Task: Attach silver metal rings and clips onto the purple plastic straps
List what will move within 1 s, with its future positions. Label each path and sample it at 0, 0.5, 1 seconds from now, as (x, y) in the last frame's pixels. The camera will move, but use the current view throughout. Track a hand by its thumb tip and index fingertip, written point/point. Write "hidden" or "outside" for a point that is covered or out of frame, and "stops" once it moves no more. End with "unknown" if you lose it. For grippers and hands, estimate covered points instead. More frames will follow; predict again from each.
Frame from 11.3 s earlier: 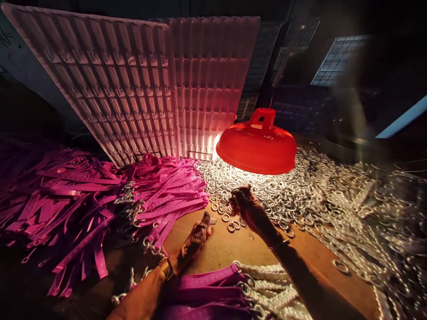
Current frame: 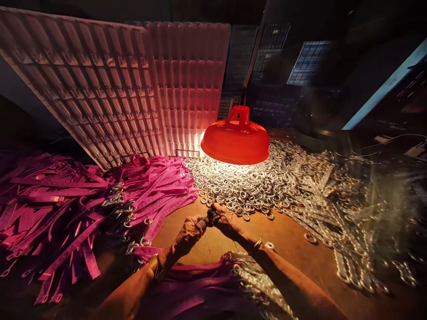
purple plastic strap: (202, 221) (213, 268) (218, 292)
silver metal ring clip: (209, 218) (218, 263) (225, 286)
left hand: (211, 222)/(204, 231) (219, 256)/(207, 276) (224, 294)/outside
right hand: (210, 211)/(214, 217) (222, 281)/(217, 269) (220, 314)/(227, 310)

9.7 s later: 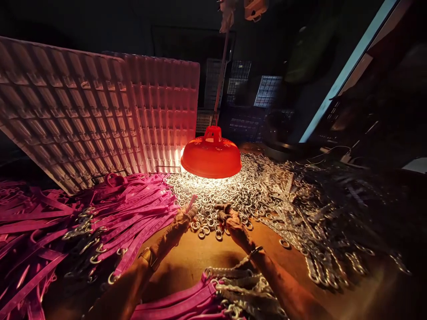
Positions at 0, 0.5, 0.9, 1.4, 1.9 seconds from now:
purple plastic strap: (190, 205) (202, 236) (194, 233) (184, 230) (188, 235)
silver metal ring clip: hidden (212, 236) (204, 240) (198, 242) (197, 242)
left hand: (197, 213)/(197, 218) (196, 244)/(205, 230) (195, 242)/(197, 246) (192, 239)/(194, 246) (198, 243)/(195, 256)

